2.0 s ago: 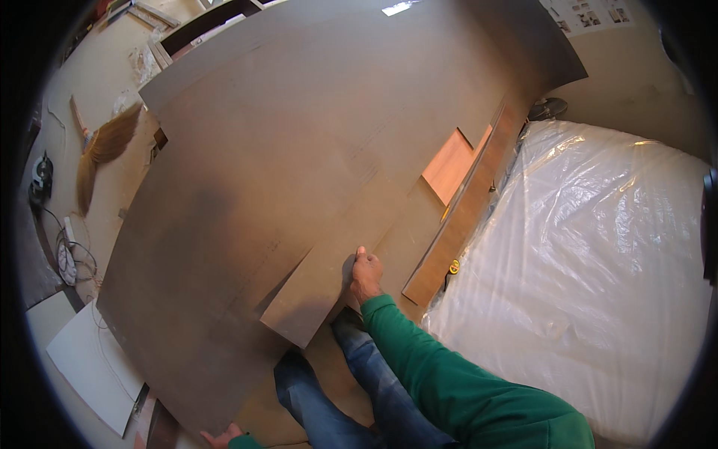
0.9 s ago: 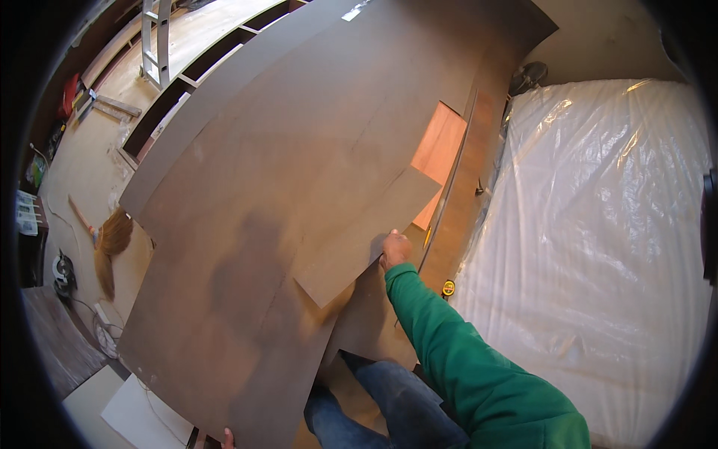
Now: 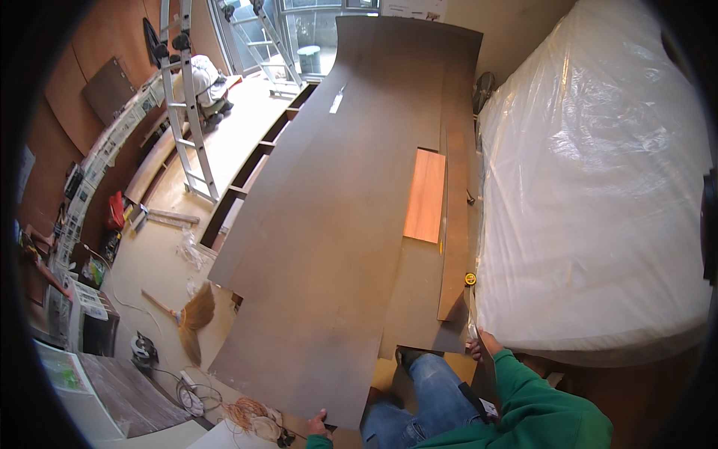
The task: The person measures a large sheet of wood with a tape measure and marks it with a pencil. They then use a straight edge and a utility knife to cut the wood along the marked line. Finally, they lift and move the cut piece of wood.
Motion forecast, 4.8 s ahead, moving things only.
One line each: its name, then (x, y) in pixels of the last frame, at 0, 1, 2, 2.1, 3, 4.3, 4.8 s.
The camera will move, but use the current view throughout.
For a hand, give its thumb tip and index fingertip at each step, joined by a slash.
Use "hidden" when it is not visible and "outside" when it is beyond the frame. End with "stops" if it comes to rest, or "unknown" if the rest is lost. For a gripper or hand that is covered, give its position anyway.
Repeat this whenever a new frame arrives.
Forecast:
large brown laminate sheet: (342, 219) (355, 203) (364, 161) (354, 161) (233, 182) (303, 191) (336, 187)
short brown laminate offcut strip: (471, 318) (466, 328) (464, 264) (457, 259) hidden hidden (444, 264)
left hand: (320, 407)/(319, 406) (272, 372)/(276, 372) (293, 317)/(301, 321) (292, 309)/(301, 317) (167, 338)/(178, 348) (157, 321)/(163, 328) (133, 333)/(135, 338)
right hand: (480, 326)/(470, 341) (482, 301)/(487, 309) (457, 290)/(456, 279) (435, 299)/(433, 278) (391, 266)/(393, 267) (186, 67)/outside (350, 212)/(364, 220)

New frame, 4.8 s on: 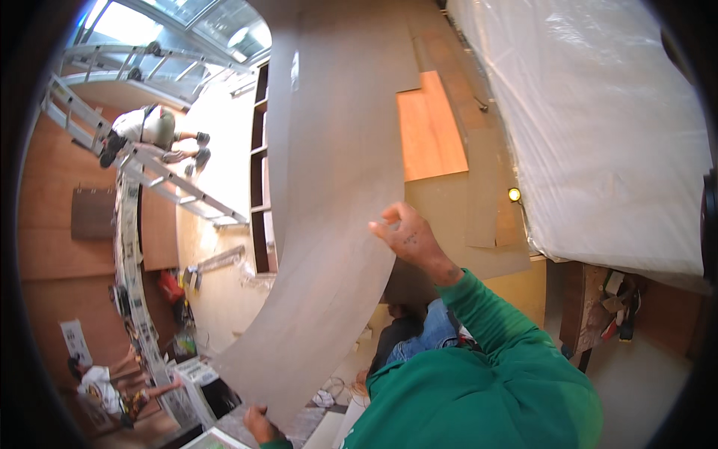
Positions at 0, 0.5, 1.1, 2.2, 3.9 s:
large brown laminate sheet: (342, 180) (324, 169) (287, 196) (328, 183) (251, 359)
left hand: (260, 408)/(262, 410) (213, 427)/(218, 429) (164, 422)/(169, 397) (245, 391)/(247, 394) unknown
right hand: (372, 234)/(387, 226) (387, 200)/(383, 225) (304, 242)/(301, 248) (342, 287)/(355, 288) (429, 281)/(423, 274)

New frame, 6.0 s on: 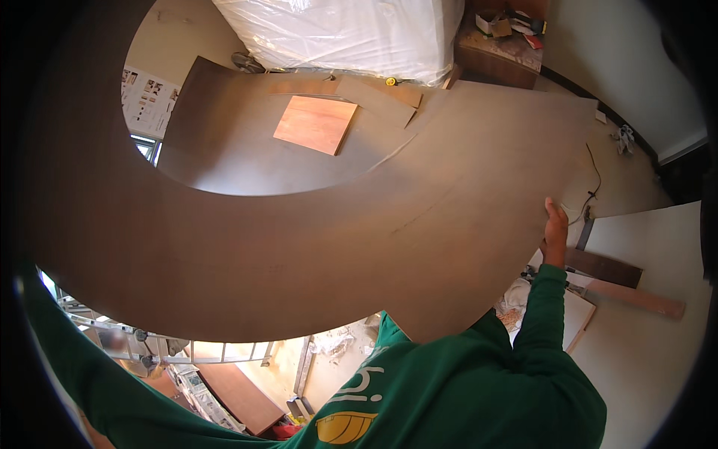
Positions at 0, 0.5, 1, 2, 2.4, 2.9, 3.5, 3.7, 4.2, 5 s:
large brown laminate sheet: (292, 258) (286, 210) (244, 144) (219, 131) (268, 120) (306, 151) (296, 164) (317, 173) (325, 163) (341, 167)
right hand: (548, 200)/(541, 197) (579, 215)/(571, 211) (554, 220)/(550, 215) (545, 198)/(546, 193) (465, 207)/(470, 205) (424, 249)/(429, 247) (401, 255)/(402, 256) (358, 250)/(359, 251) (362, 246)/(358, 248) (358, 205)/(360, 213)

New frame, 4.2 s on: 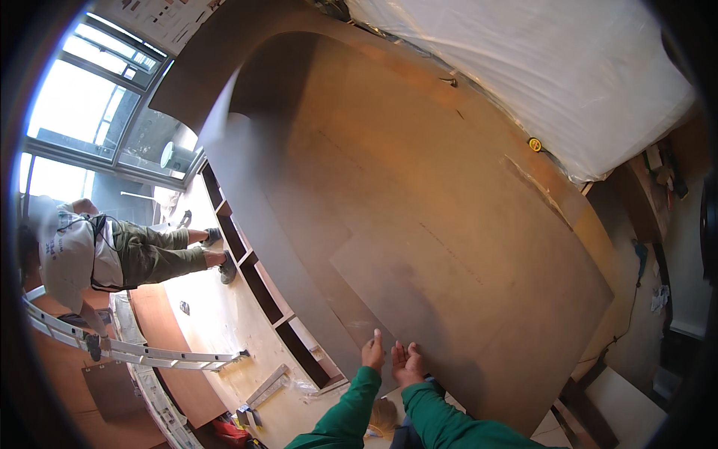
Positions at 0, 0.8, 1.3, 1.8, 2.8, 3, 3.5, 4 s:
large brown laminate sheet: (404, 202) (433, 232) (493, 274) (419, 221) (436, 141) (381, 126) (422, 141) (391, 137)
orange rectangular wooden board: (432, 129) (432, 129) (432, 129) (432, 129) (432, 129) (432, 129) (447, 104) (446, 123)
left hand: (375, 329)/(381, 341) (448, 375)/(447, 376) (435, 369)/(432, 372) (439, 368)/(419, 371) (386, 337)/(377, 322) (320, 363)/(297, 363) (393, 349)/(358, 345) (340, 364)/(309, 373)
right hand: (413, 344)/(407, 343) (458, 338)/(446, 333) (601, 347)/(585, 340) (553, 351)/(550, 346) (536, 238)/(539, 230) (534, 202)/(540, 198) (461, 158)/(465, 145) (443, 170)/(461, 147)

